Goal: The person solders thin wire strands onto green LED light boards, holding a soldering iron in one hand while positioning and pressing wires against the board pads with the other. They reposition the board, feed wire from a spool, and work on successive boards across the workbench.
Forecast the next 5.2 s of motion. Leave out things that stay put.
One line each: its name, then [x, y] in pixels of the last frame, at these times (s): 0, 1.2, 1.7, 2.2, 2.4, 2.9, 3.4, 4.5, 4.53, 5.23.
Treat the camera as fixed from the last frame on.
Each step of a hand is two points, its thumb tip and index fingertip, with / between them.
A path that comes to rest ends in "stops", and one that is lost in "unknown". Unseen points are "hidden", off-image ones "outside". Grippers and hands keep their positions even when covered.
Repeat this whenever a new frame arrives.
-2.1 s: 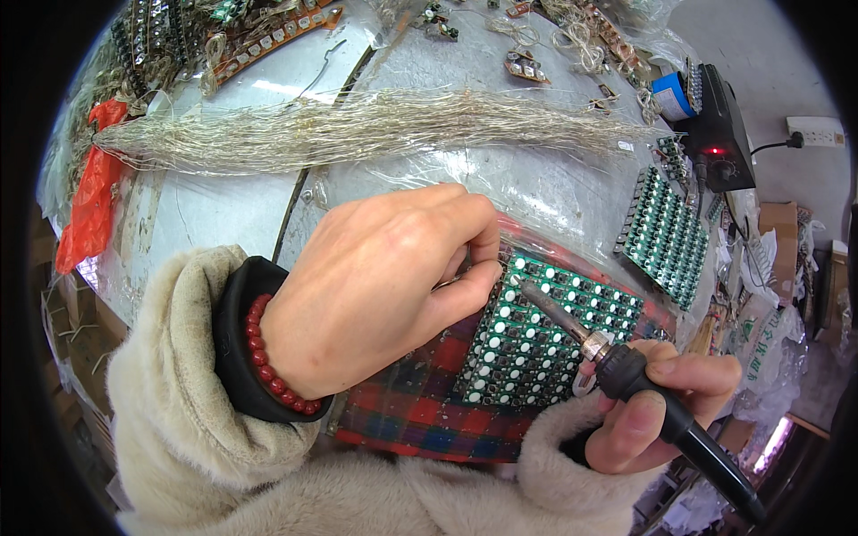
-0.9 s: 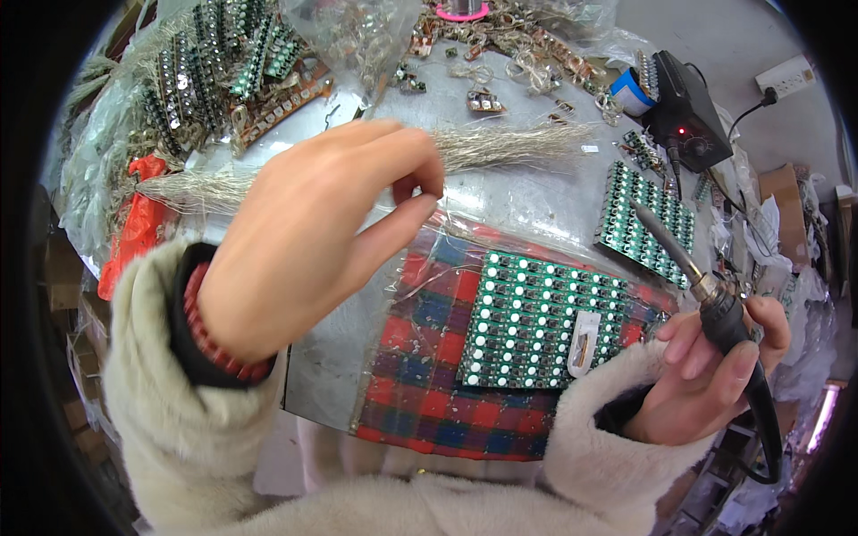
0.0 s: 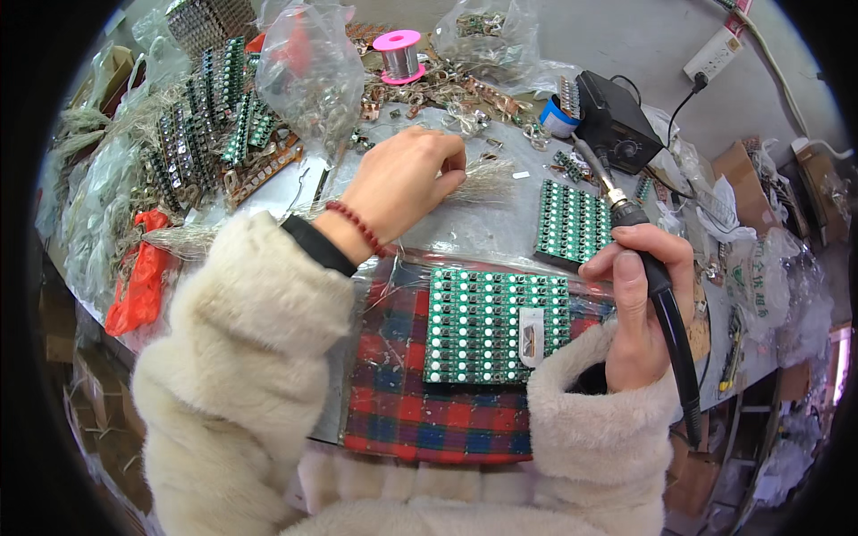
black soldering iron: [631, 224] [550, 274] [551, 275] [538, 284] [531, 288] [584, 290] [556, 286] [543, 287] [542, 293] [552, 304]
white plastic battery tester: [531, 336] [531, 336] [531, 336] [531, 335] [531, 335] [532, 334] [511, 340] [486, 339] stops
thin LED wire strand: [465, 174] [503, 312] [507, 313] [501, 319] [495, 330] [413, 340] [432, 351] [427, 345] stops
left hand: [460, 177]/[450, 169] [467, 329]/[470, 308] [465, 328]/[466, 309] [462, 329]/[460, 310] [460, 342]/[460, 323] [413, 352]/[406, 342] [443, 363]/[432, 358] [447, 354]/[434, 349] stops
right hand: [616, 259]/[619, 236] [509, 325]/[530, 303] [507, 331]/[530, 307] [500, 347]/[514, 324] [499, 349]/[515, 327] [535, 373]/[560, 308] [512, 377]/[529, 313] [502, 372]/[504, 322] [501, 374]/[501, 333] [514, 367]/[519, 338]

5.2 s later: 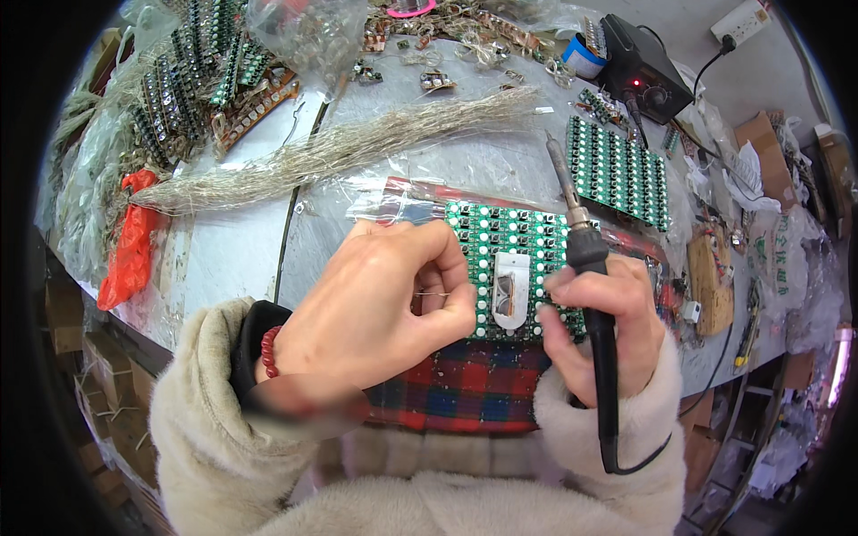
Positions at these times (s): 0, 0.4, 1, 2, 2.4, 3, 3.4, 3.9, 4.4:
black soldering iron: [587, 251] [554, 238] [560, 257] [588, 242] [598, 249] [580, 260] [563, 252] [564, 251] [587, 245]
thin LED wire strand: [434, 293] [450, 295] [442, 291] [505, 297] [483, 299] [446, 302] [442, 292] [446, 286] [445, 294]
left hand: [457, 306]/[444, 300] [457, 297]/[448, 294] [463, 299]/[448, 294] [466, 304]/[486, 287] [479, 317]/[480, 307] [461, 323]/[456, 314] [447, 306]/[447, 297] [444, 293]/[445, 283] [450, 315]/[454, 305]
right hand: [539, 323]/[552, 288] [516, 333]/[532, 267] [516, 325]/[534, 297] [538, 316]/[576, 283] [548, 321]/[584, 293] [537, 333]/[557, 295] [520, 334]/[539, 282] [526, 329]/[543, 284] [525, 331]/[559, 280]

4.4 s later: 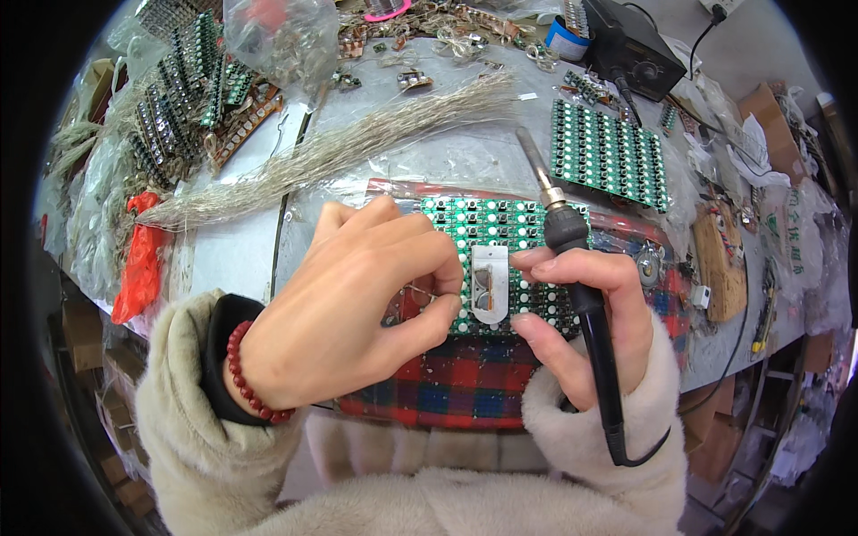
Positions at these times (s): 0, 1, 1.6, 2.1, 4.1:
black soldering iron: [567, 232] [564, 207] [577, 250] [605, 260] [566, 272]
thin LED wire strand: [424, 291] [371, 254] [385, 237] [385, 239] [386, 248]
left hand: [430, 311]/[432, 301] [373, 268]/[363, 263] [385, 251]/[376, 241] [391, 251]/[380, 238] [396, 256]/[384, 246]
right hand: [509, 325]/[537, 271] [535, 306]/[534, 234] [590, 287]/[639, 230] [660, 299]/[669, 256] [595, 291]/[644, 261]

